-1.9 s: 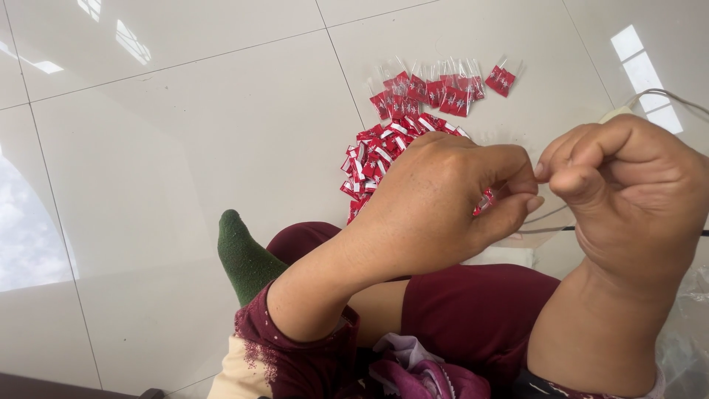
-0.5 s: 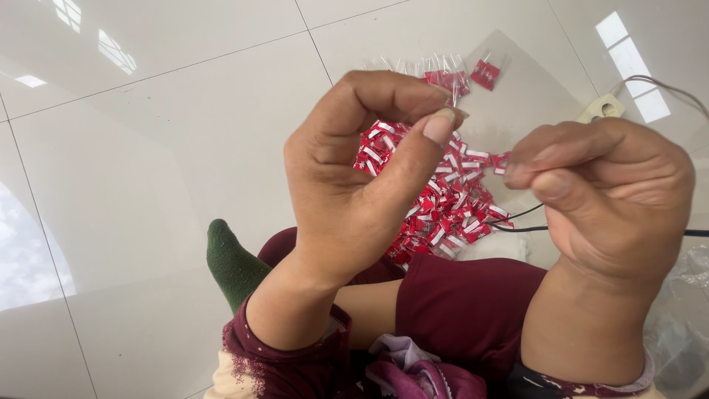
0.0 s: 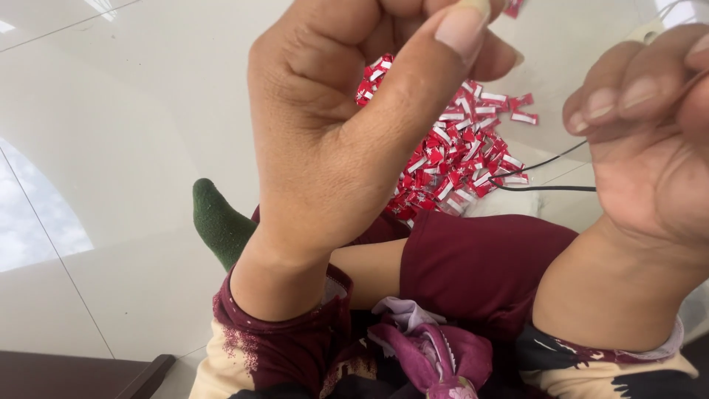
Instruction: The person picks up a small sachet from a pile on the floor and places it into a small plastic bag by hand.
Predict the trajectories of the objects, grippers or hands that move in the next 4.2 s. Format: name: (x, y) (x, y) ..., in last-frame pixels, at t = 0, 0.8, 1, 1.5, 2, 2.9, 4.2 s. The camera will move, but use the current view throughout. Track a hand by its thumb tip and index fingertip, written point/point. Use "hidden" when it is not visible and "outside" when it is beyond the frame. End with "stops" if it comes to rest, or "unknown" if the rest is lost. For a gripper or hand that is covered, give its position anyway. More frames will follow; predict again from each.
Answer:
small clear plastic bag: (565, 50) (655, 15) (660, 25) (673, 20) (671, 30) (561, 41) (648, 42)
left hand: (442, 53)/(436, 45) (582, 96)/(603, 34) (592, 105)/(603, 33) (617, 142)/(606, 42) (640, 177)/(611, 43) (465, 25)/outside (582, 105)/(624, 30)
right hand: (670, 99)/(655, 82) (659, 85)/(647, 45) (667, 102)/(642, 65) (681, 78)/(666, 47) (685, 84)/(613, 70) (650, 55)/(638, 46) (617, 87)/(627, 51)

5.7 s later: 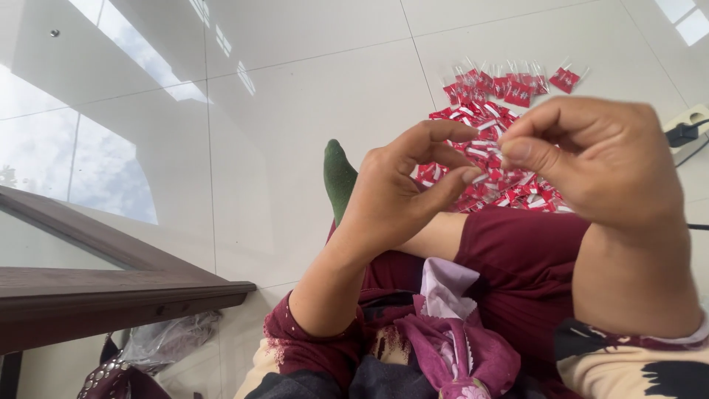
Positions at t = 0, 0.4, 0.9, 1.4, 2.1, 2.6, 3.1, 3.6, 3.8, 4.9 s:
small clear plastic bag: (490, 161) (468, 114) (484, 106) (507, 111) (553, 62) (559, 57) (551, 66) (525, 93) (527, 86) (563, 105)
left hand: (477, 174)/(473, 137) (448, 123)/(440, 97) (464, 94)/(455, 81) (466, 107)/(456, 87) (559, 129)/(549, 73) (536, 107)/(544, 56) (539, 111)/(539, 59) (512, 98)/(529, 76) (500, 93)/(513, 78) (555, 84)/(536, 95)
right hand: (502, 147)/(506, 142) (493, 98)/(493, 114) (510, 100)/(510, 99) (543, 83)/(547, 101) (558, 90)/(551, 78) (556, 103)/(552, 82) (536, 101)/(545, 90) (518, 100)/(529, 101) (515, 92)/(554, 57) (563, 63)/(564, 53)

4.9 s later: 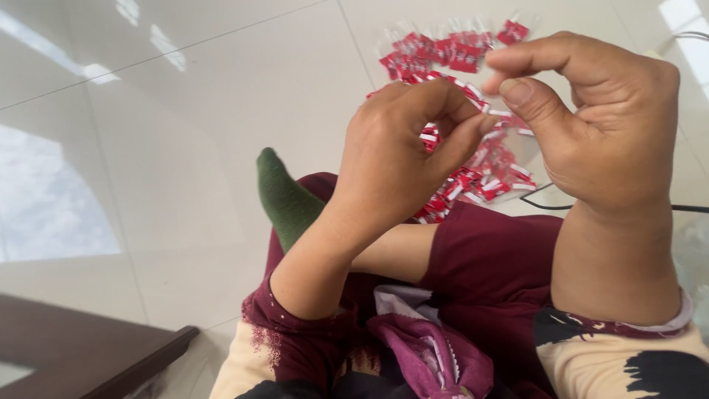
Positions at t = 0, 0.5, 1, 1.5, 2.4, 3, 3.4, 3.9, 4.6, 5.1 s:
small clear plastic bag: (498, 139) (556, 86) (514, 84) (542, 79) (539, 54) (625, 22) (630, 15) (623, 20) (621, 13) (619, 16)
left hand: (484, 117)/(462, 132) (535, 35)/(546, 27) (506, 33)/(510, 32) (527, 46)/(534, 26) (500, 24)/outside (572, 53)/(617, 28) (552, 59)/(612, 11) (561, 60)/(607, 12) (548, 63)/(598, 10) (541, 64)/(602, 13)
right hand: (495, 75)/(495, 61) (618, 58)/(627, 38) (517, 91)/(520, 78) (565, 68)/(556, 89) (584, 51)/(594, 43) (630, 50)/(636, 47) (607, 64)/(620, 48) (620, 69)/(620, 49) (589, 68)/(595, 53) (605, 81)/(599, 56)

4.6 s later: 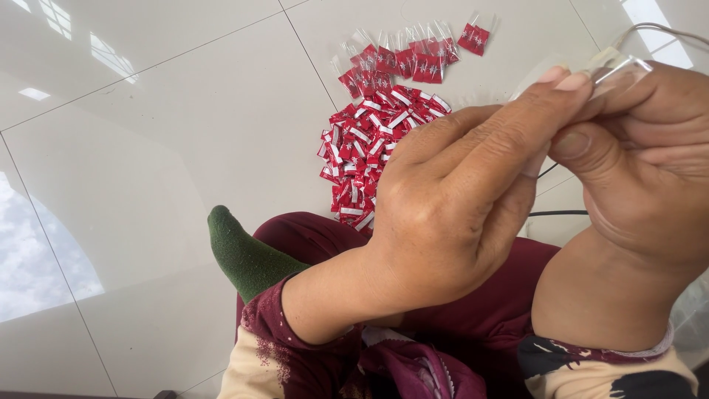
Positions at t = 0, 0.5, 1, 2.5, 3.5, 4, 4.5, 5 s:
small clear plastic bag: (587, 78) (585, 82) (568, 83) (526, 144) (520, 157) (531, 163) (530, 166) (518, 162)
left hand: (511, 138)/(563, 92) (504, 135)/(568, 95) (548, 137)/(552, 92) (521, 131)/(503, 132) (508, 147)/(507, 155) (517, 157)/(522, 155) (495, 150)/(503, 149) (486, 149)/(500, 145)
right hand: (555, 126)/(559, 105) (575, 148)/(564, 109) (533, 138)/(535, 116) (540, 122)/(558, 118) (546, 162)/(578, 139) (537, 165)/(559, 148) (640, 153)/(647, 72) (530, 147)/(545, 123)

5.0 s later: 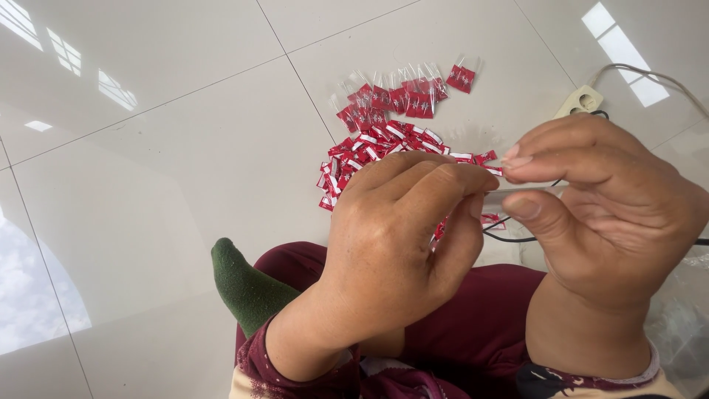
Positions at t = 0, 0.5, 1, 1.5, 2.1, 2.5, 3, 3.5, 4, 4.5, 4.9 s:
small clear plastic bag: (498, 202) (493, 199) (483, 196) (486, 200) (474, 146) (484, 115) (497, 112) (520, 128) (546, 147) (549, 151) (560, 159)
left hand: (469, 192)/(481, 189) (478, 189)/(460, 188) (485, 188)/(468, 194) (497, 197)/(474, 196) (515, 213)/(521, 163) (526, 223)/(545, 161) (516, 215)/(548, 144) (496, 210)/(543, 146) (489, 207)/(544, 158) (491, 208)/(544, 158) (494, 205)/(547, 160)
right hand: (509, 188)/(520, 167) (524, 175)/(537, 169) (480, 187)/(487, 167) (478, 205)/(493, 193) (544, 153)/(560, 140) (522, 173)/(550, 120) (515, 139)/(519, 128) (549, 175)/(541, 147) (549, 201)/(538, 188) (537, 197)/(528, 187) (557, 212)/(556, 151)

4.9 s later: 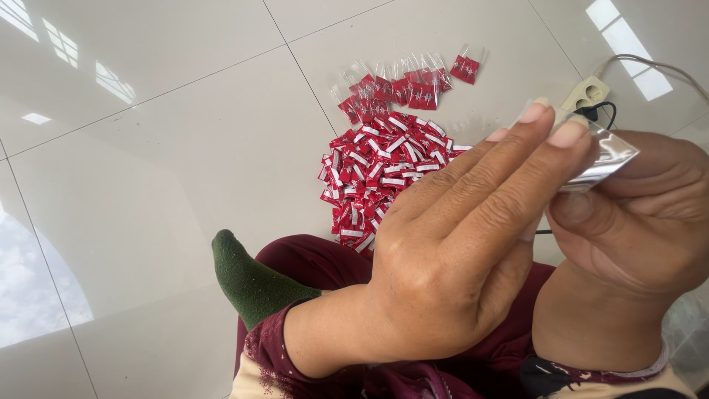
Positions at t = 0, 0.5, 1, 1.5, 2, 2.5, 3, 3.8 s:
small clear plastic bag: (576, 144) (580, 143) (581, 141) (578, 143) (514, 111) (517, 195) (530, 224) (492, 259)
left hand: (508, 192)/(566, 143) (506, 197)/(571, 146) (502, 197)/(576, 150) (495, 190)/(575, 144) (505, 193)/(552, 130) (517, 185)/(496, 186) (516, 202)/(507, 208) (385, 245)/(384, 238)
right hand: (569, 202)/(569, 138) (557, 186)/(548, 163) (544, 186)/(533, 152) (611, 248)/(557, 148) (552, 183)/(559, 152) (522, 194)/(530, 178) (562, 201)/(565, 188) (513, 229)/(529, 221)

